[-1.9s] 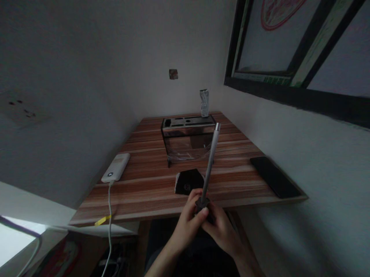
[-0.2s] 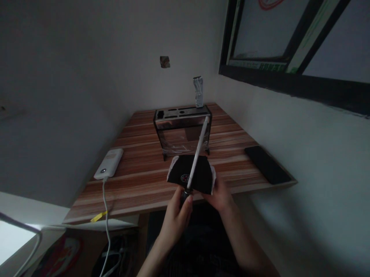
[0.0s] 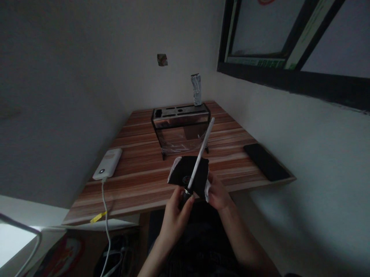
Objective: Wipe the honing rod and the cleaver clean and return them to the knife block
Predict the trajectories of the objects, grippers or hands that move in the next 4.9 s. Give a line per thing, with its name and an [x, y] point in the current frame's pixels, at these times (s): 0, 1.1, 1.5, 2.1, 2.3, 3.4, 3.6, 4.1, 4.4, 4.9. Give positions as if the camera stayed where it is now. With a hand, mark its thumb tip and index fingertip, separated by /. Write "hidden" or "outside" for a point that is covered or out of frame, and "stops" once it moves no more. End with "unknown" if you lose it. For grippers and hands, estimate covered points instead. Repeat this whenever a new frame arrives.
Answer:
steel honing rod with black handle: [197, 164] [204, 176] [201, 186] [203, 181] [205, 171] [207, 186] [207, 188] [204, 190] [204, 184] [200, 175]
black and white cleaning cloth: [190, 175] [204, 168] [232, 157] [211, 165] [197, 174] [215, 171] [225, 167] [235, 159] [217, 164] [193, 180]
left hand: [193, 197]/[191, 190] [192, 199]/[193, 199] [182, 209]/[182, 210] [188, 204]/[189, 204] [192, 195]/[191, 198] [192, 207]/[192, 207] [189, 210]/[189, 211] [186, 212]/[187, 213] [189, 207]/[190, 207] [190, 201]/[190, 202]
right hand: [199, 185]/[196, 174] [199, 178]/[200, 168] [226, 163]/[230, 156] [210, 170]/[210, 166] [192, 183]/[194, 175] [208, 179]/[210, 170] [218, 174]/[221, 167] [237, 162]/[236, 156] [217, 167]/[217, 163] [184, 195]/[188, 181]

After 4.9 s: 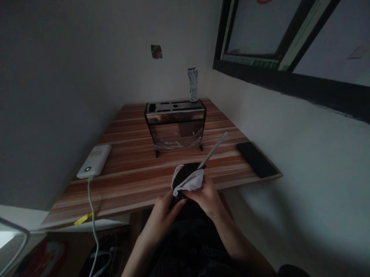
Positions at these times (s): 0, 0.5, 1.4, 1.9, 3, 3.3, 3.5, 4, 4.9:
steel honing rod with black handle: [194, 172] [196, 176] [196, 185] [197, 182] [200, 175] [199, 182] [201, 184] [202, 187] [192, 174]
black and white cleaning cloth: [188, 178] [190, 178] [231, 155] [216, 158] [200, 171] [212, 165] [221, 160] [233, 157] [186, 178]
left hand: [184, 199]/[184, 200] [185, 200]/[185, 200] [177, 207]/[178, 204] [182, 204]/[182, 201] [187, 201]/[187, 199] [185, 205]/[185, 204] [183, 207]/[184, 206] [183, 211]/[184, 210] [183, 200]/[183, 198]
right hand: [178, 194]/[182, 178] [182, 188]/[185, 182] [227, 158]/[229, 153] [212, 165]/[213, 159] [193, 179]/[194, 172] [206, 171]/[207, 165] [216, 166]/[217, 160] [234, 158]/[235, 153] [177, 193]/[180, 180]

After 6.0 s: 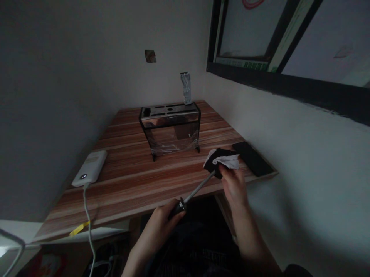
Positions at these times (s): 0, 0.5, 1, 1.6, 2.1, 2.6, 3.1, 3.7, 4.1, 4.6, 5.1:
steel honing rod with black handle: [199, 187] [199, 187] [193, 175] [195, 176] [198, 186] [199, 190] [198, 174] [195, 174] [196, 182] [195, 190] [193, 182]
black and white cleaning cloth: [221, 161] [222, 159] [187, 178] [188, 179] [211, 164] [227, 157] [194, 173] [188, 179] [201, 170] [225, 160] [198, 170]
left hand: [183, 211]/[184, 208] [183, 211]/[184, 207] [185, 199]/[185, 198] [185, 201]/[186, 197] [183, 211]/[184, 211] [182, 215]/[184, 213] [186, 201]/[187, 195] [186, 201]/[186, 200] [184, 205]/[184, 203] [177, 215]/[178, 214] [182, 207]/[182, 206]
right hand: [218, 165]/[219, 160] [221, 163]/[220, 159] [180, 190]/[181, 182] [181, 189]/[182, 184] [207, 170]/[207, 165] [227, 159]/[228, 154] [188, 183]/[189, 177] [181, 190]/[183, 181] [196, 178]/[196, 172] [222, 164]/[226, 158] [193, 177]/[194, 173]

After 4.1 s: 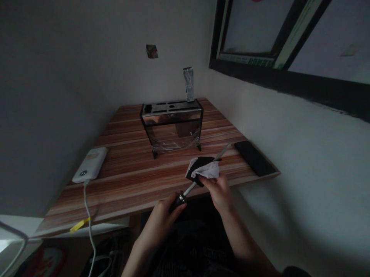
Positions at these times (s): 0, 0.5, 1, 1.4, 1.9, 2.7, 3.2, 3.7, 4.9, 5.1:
steel honing rod with black handle: [197, 181] [196, 188] [194, 181] [191, 174] [195, 175] [204, 186] [196, 179] [190, 176] [201, 191] [201, 190]
black and white cleaning cloth: [203, 168] [227, 159] [200, 168] [184, 179] [190, 177] [234, 154] [202, 166] [184, 180] [230, 160] [228, 159]
left hand: [184, 204]/[185, 201] [178, 213]/[178, 213] [183, 205]/[182, 204] [182, 201]/[182, 199] [184, 202]/[184, 197] [187, 211]/[187, 209] [185, 204]/[185, 203] [182, 202]/[182, 202] [185, 216]/[184, 217] [185, 215]/[185, 214]
right hand: [197, 176]/[197, 170] [225, 163]/[228, 157] [195, 176]/[195, 172] [176, 192]/[178, 182] [182, 188]/[184, 181] [232, 157]/[234, 153] [197, 173]/[196, 168] [176, 191]/[178, 183] [230, 161]/[232, 156] [228, 162]/[229, 158]

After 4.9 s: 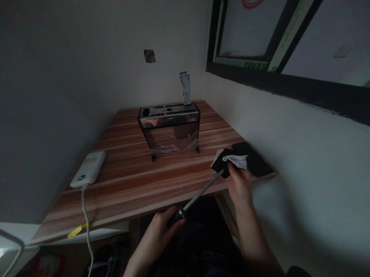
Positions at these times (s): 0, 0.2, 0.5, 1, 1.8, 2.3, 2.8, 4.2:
steel honing rod with black handle: [200, 193] [199, 192] [198, 186] [192, 175] [196, 179] [200, 190] [195, 186] [193, 179]
black and white cleaning cloth: [228, 162] [225, 161] [211, 165] [186, 179] [197, 173] [225, 156] [214, 156] [195, 170]
left hand: [184, 219]/[184, 220] [184, 217]/[184, 217] [185, 211]/[185, 213] [184, 203]/[185, 199] [187, 206]/[187, 205] [186, 214]/[187, 212] [184, 211]/[183, 213] [183, 206]/[183, 204]
right hand: [228, 162]/[229, 158] [225, 163]/[226, 160] [208, 169]/[208, 166] [177, 193]/[181, 182] [193, 178]/[192, 175] [225, 157]/[227, 154] [214, 158]/[214, 154] [191, 177]/[189, 173]

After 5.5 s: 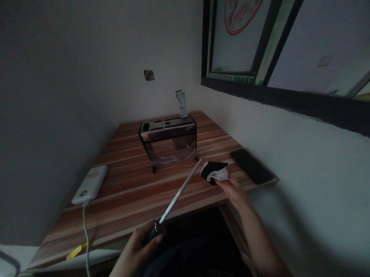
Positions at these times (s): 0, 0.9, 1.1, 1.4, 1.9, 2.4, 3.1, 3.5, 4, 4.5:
steel honing rod with black handle: [176, 197] [153, 175] [148, 170] [145, 143] [157, 79] [125, 76] [150, 77] [154, 83] [159, 94] [164, 109]
black and white cleaning cloth: [213, 172] [185, 184] [188, 183] stops
right hand: [215, 178]/[215, 171] [195, 185]/[190, 171] [202, 182]/[196, 172] [214, 170]/[212, 166] [192, 144]/[197, 126] [191, 146]/[192, 130] [192, 147]/[191, 132] stops

